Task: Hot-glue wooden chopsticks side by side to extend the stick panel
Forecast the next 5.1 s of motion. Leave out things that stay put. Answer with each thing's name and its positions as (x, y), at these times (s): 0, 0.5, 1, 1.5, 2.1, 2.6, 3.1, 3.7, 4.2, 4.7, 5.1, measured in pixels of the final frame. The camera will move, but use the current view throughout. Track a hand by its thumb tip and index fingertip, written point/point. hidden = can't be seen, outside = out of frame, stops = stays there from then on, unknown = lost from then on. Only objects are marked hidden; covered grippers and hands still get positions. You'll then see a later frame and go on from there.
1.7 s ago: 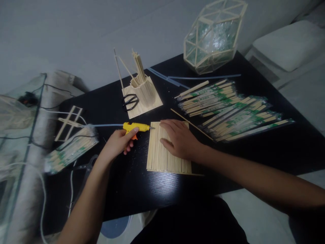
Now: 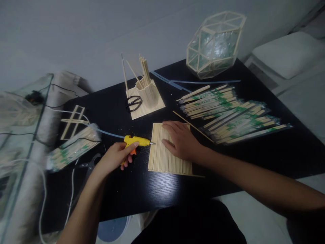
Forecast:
yellow hot glue gun: (136, 142) (135, 145) (134, 149) (133, 157) (132, 164) (131, 163) (132, 158) (131, 158) (126, 172) (126, 176) (130, 179)
left hand: (141, 143)/(133, 154) (140, 147)/(132, 158) (139, 151)/(130, 162) (137, 161)/(128, 171) (134, 166)/(126, 178) (135, 165)/(127, 176) (136, 159)/(128, 171) (136, 160)/(128, 172) (131, 178)/(128, 179) (131, 180)/(124, 186) (134, 182)/(125, 194)

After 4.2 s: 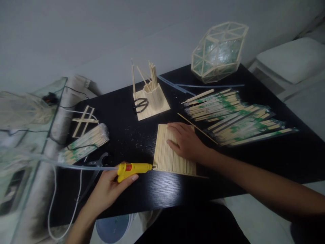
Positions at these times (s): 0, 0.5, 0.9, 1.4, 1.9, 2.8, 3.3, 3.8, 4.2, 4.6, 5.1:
yellow hot glue gun: (132, 169) (132, 174) (136, 176) (137, 177) (139, 176) (143, 163) (146, 151) (147, 149) (148, 142) (149, 137) (150, 129)
left hand: (137, 176)/(134, 176) (137, 177)/(130, 183) (140, 180)/(131, 190) (141, 180)/(133, 190) (143, 180)/(136, 188) (148, 166)/(142, 171) (150, 155)/(143, 163) (150, 154)/(137, 168) (151, 147)/(139, 160) (152, 142)/(141, 152) (154, 134)/(143, 143)

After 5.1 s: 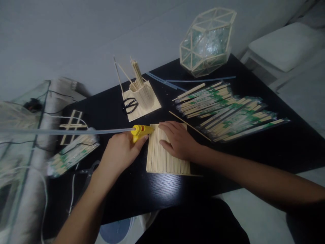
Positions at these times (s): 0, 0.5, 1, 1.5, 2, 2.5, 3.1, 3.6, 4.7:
yellow hot glue gun: (141, 131) (142, 127) (135, 126) (135, 128) (134, 133) (133, 142) (132, 152) (130, 165) (133, 178)
left hand: (144, 136)/(134, 146) (146, 133)/(137, 141) (142, 130)/(134, 136) (140, 128)/(135, 138) (140, 133)/(133, 143) (137, 143)/(129, 154) (136, 154)/(128, 164) (134, 168)/(129, 175) (136, 184)/(132, 189)

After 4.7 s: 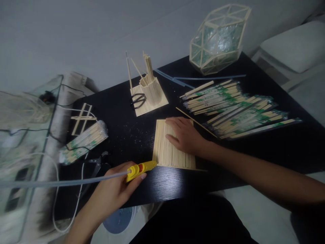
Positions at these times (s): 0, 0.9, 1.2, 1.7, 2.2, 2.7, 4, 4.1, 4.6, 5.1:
yellow hot glue gun: (140, 169) (139, 168) (140, 168) (141, 165) (142, 159) (144, 148) (146, 139) (146, 139) (145, 135) (147, 128)
left hand: (143, 174)/(139, 179) (143, 172)/(141, 177) (143, 173)/(143, 176) (145, 169)/(140, 176) (146, 163)/(139, 173) (149, 152)/(136, 167) (150, 143)/(136, 156) (150, 143)/(137, 155) (151, 140)/(138, 151) (152, 133)/(141, 143)

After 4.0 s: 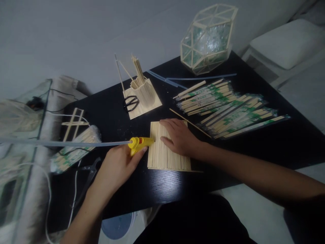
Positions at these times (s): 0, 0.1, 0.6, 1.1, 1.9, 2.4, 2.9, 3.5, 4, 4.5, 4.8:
yellow hot glue gun: (139, 143) (139, 143) (138, 139) (140, 132) (142, 125) (138, 124) (136, 130) (135, 141) (134, 135) (133, 142) (132, 153)
left hand: (144, 148)/(130, 161) (144, 147)/(130, 161) (144, 144)/(132, 156) (146, 136)/(134, 147) (146, 129)/(136, 141) (143, 127)/(133, 138) (141, 129)/(131, 143) (139, 141)/(128, 155) (138, 135)/(129, 149) (137, 142)/(126, 158) (136, 154)/(125, 169)

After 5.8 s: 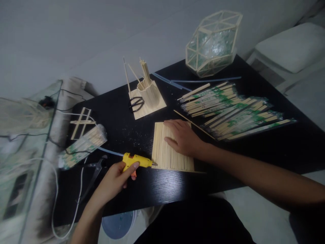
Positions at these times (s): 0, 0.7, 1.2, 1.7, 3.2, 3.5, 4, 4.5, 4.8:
yellow hot glue gun: (135, 161) (137, 154) (137, 158) (138, 144) (149, 127) (148, 131) (146, 144) (145, 154) (143, 160)
left hand: (140, 162)/(134, 178) (141, 154)/(137, 169) (141, 158)/(135, 172) (143, 150)/(139, 154) (153, 131)/(141, 142) (152, 136)/(139, 147) (150, 149)/(136, 160) (149, 157)/(135, 172) (147, 164)/(136, 179)

